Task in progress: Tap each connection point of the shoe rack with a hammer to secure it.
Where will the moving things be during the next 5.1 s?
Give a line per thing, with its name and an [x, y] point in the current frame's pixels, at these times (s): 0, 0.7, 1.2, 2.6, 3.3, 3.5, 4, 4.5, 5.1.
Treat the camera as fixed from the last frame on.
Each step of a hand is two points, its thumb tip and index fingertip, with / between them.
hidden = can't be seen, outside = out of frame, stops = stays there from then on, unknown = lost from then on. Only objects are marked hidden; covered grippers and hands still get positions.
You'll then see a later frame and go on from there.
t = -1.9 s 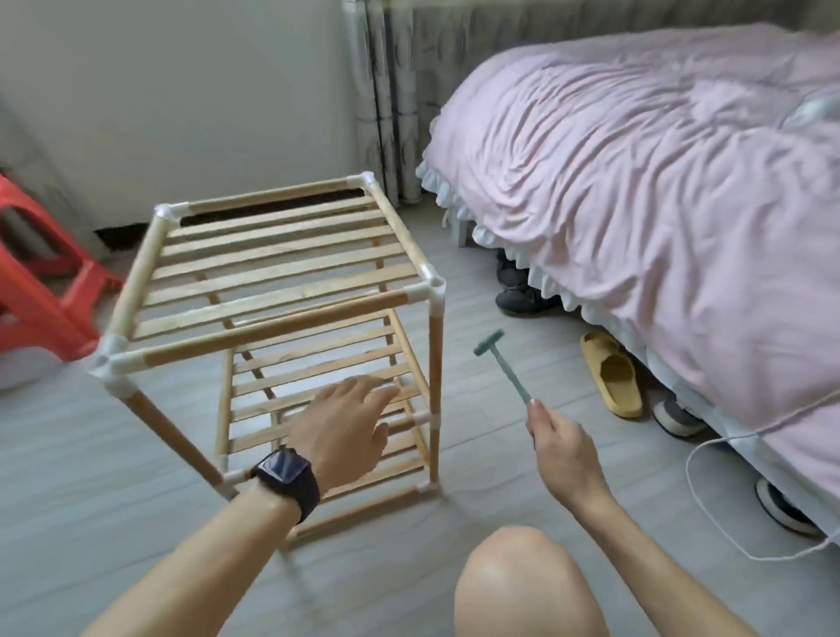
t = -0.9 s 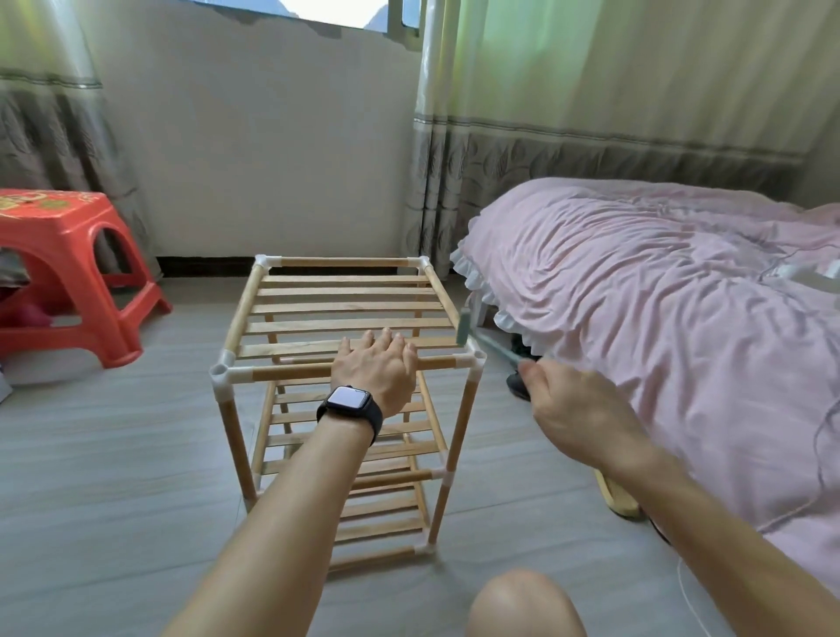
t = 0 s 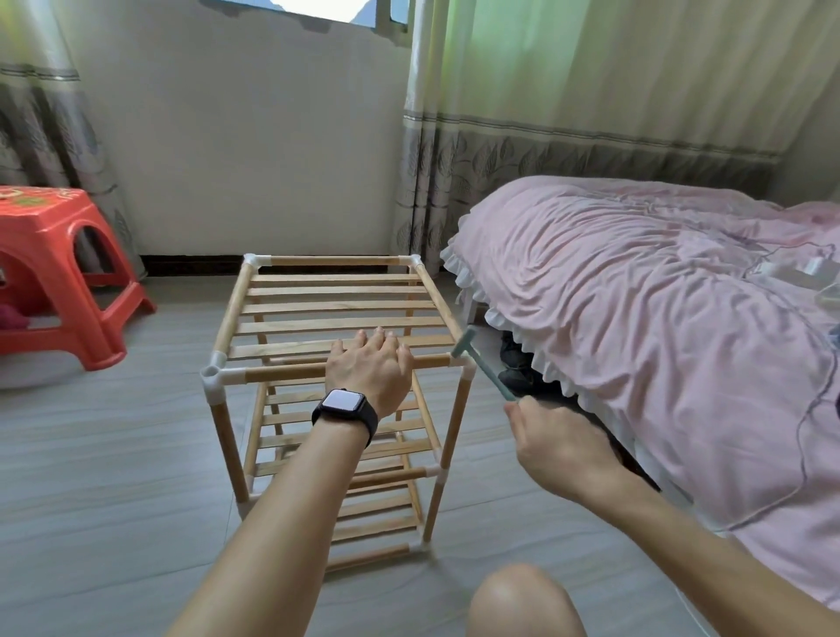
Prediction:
wooden slatted shoe rack: [341, 387] [334, 384] [322, 393] [318, 389] [299, 380] stops
small green hammer: [486, 370] [395, 366] [319, 382] [318, 354] [427, 337] [429, 337] [432, 310] [474, 215] [430, 347]
left hand: [402, 343]/[393, 326] [261, 334]/[275, 326] [270, 395]/[257, 347] [264, 404]/[249, 352] [368, 352]/[362, 312] [373, 351]/[365, 313] [373, 349]/[366, 314] [373, 354]/[363, 312] [373, 362]/[363, 315]
right hand: [511, 393]/[523, 423] [437, 387]/[443, 431] [359, 399]/[366, 436] [351, 376]/[362, 420] [460, 358]/[460, 394] [462, 358]/[469, 391] [464, 321]/[481, 353] [495, 276]/[486, 314] [452, 373]/[462, 411]

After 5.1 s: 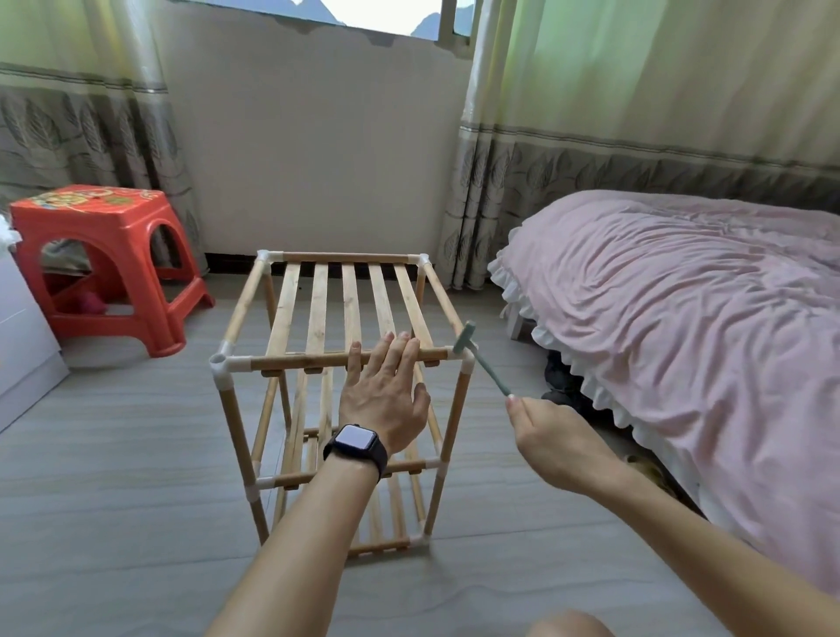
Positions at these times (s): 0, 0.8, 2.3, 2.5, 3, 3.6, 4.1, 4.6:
wooden slatted shoe rack: [345, 387] [370, 386] [361, 387] [365, 387] [338, 388] [330, 386] stops
small green hammer: [487, 368] [446, 352] [571, 241] [426, 386] [476, 351] [457, 368] [519, 227] [461, 370]
left hand: [425, 377]/[418, 328] [360, 368]/[357, 331] [378, 391]/[355, 340] [379, 400]/[356, 345] [231, 388]/[221, 319] [400, 393]/[388, 341] [398, 382]/[386, 331] [393, 395]/[386, 328]
right hand: [509, 397]/[518, 439] [476, 394]/[473, 426] [507, 320]/[493, 349] [448, 427]/[452, 462] [501, 380]/[507, 420] [485, 402]/[496, 430] [553, 283]/[542, 327] [490, 377]/[500, 415]

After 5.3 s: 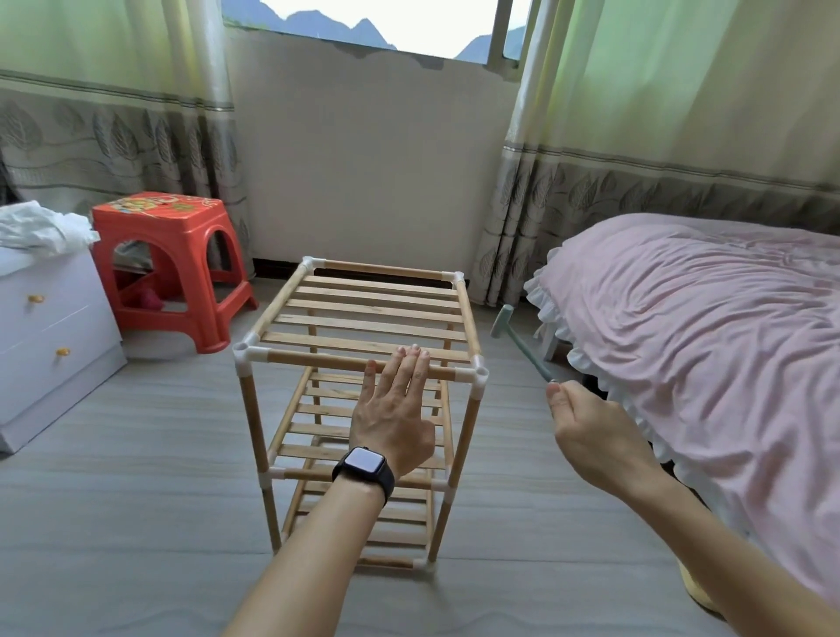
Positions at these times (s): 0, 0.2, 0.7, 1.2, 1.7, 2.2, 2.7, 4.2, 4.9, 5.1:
small green hammer: [525, 351] [513, 370] [509, 368] [520, 324] [513, 340] [561, 327] [565, 331] [484, 484] [518, 439] [476, 473]
left hand: [424, 412]/[424, 344] [426, 414]/[425, 344] [428, 412]/[425, 344] [440, 402]/[426, 346] [439, 410]/[425, 348] [449, 425]/[447, 354] [439, 414]/[446, 344] [405, 490]/[395, 451] stops
right hand: [552, 382]/[563, 420] [542, 395]/[555, 433] [538, 392]/[554, 425] [544, 364]/[545, 400] [530, 375]/[522, 407] [584, 365]/[584, 398] [584, 368]/[586, 401] [498, 515]/[491, 538] [500, 478]/[497, 494] [484, 506]/[483, 526]

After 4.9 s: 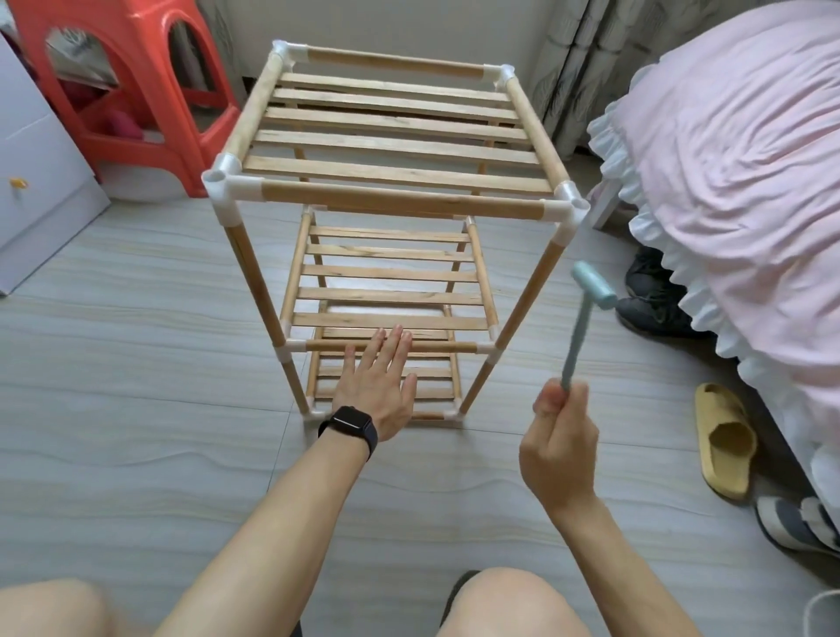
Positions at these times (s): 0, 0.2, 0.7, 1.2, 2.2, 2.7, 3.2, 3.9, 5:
wooden slatted shoe rack: [390, 250] [390, 248] [389, 244] [408, 253] [402, 255] [391, 254] [398, 256] [413, 250] [405, 246]
small green hammer: [579, 331] [508, 365] [568, 284] [529, 383] [362, 393] [359, 386] [402, 349] [527, 319] [545, 273]
left hand: [412, 368]/[404, 326] [413, 370]/[404, 325] [414, 377]/[406, 324] [441, 390]/[437, 328] [312, 217]/[324, 214] [304, 215]/[319, 213] [305, 211]/[317, 215] [305, 210]/[312, 202] [304, 213]/[310, 198]
right hand: [544, 379]/[536, 396] [514, 404]/[510, 425] [558, 354]/[541, 377] [536, 425]/[527, 456] [387, 428]/[394, 459] [390, 410]/[393, 446] [393, 400]/[386, 433] [535, 345]/[521, 369] [548, 322]/[531, 344]

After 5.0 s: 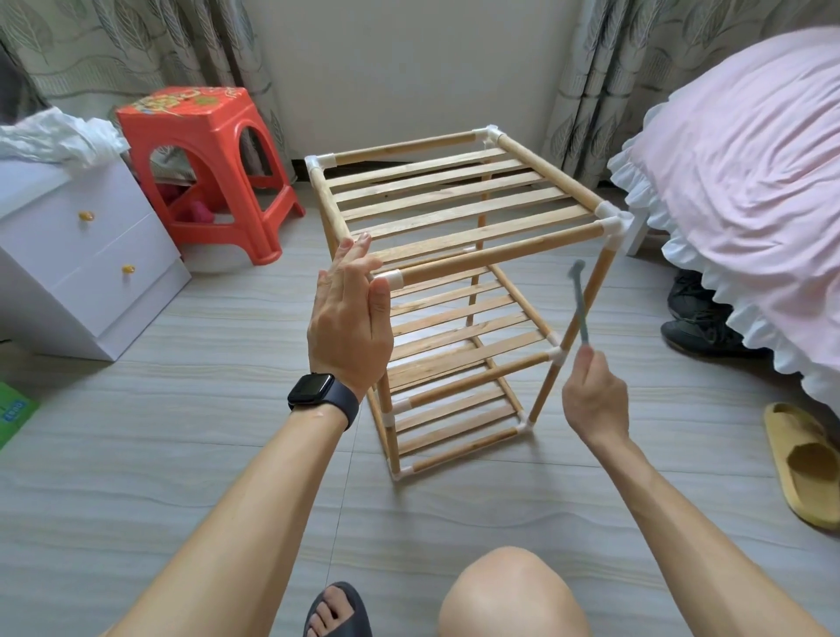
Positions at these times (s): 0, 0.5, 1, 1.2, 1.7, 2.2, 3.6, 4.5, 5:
wooden slatted shoe rack: [457, 296] [460, 299] [470, 310] [472, 312] [494, 327] [483, 327] [517, 322] [516, 332] [506, 332]
small green hammer: [580, 306] [566, 345] [562, 430] [592, 449] [608, 437] [595, 421] [582, 448] [508, 461] [531, 428]
left hand: [376, 278]/[379, 265] [379, 283]/[387, 261] [521, 319]/[508, 292] [617, 313]/[618, 276] [601, 303]/[598, 241] [479, 316]/[467, 260] [523, 272]/[550, 225] [468, 295]/[489, 267] [465, 296]/[487, 267]
right hand: [589, 350]/[575, 372] [583, 377]/[571, 390] [581, 463]/[567, 496] [613, 492]/[602, 534] [631, 478]/[616, 515] [620, 453]/[606, 485] [601, 483]/[598, 529] [541, 498]/[550, 543] [544, 485]/[537, 522]

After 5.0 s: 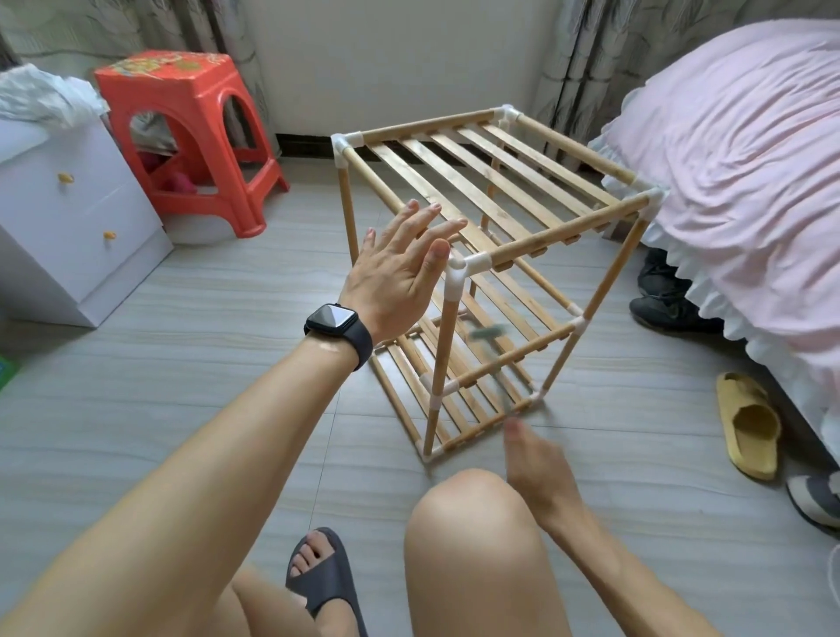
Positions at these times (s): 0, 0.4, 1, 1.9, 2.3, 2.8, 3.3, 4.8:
wooden slatted shoe rack: [475, 276] [481, 275] [484, 270] [488, 260] [499, 254] [491, 254] [490, 258] [500, 258]
small green hammer: [497, 369] [487, 399] [484, 395] [584, 392] [579, 382] [578, 378] [566, 374] [450, 380]
left hand: [438, 241]/[460, 218] [439, 242]/[459, 221] [442, 254]/[454, 221] [644, 230]/[605, 225] [515, 240]/[514, 193] [512, 244]/[516, 194] [515, 246]/[515, 193] [411, 242]/[420, 209]
right hand: [506, 417]/[500, 450] [515, 423]/[509, 462] [508, 421]/[517, 464] [599, 423]/[581, 450] [595, 410]/[584, 432] [596, 403]/[587, 433] [587, 400]/[576, 432] [473, 408]/[474, 436]

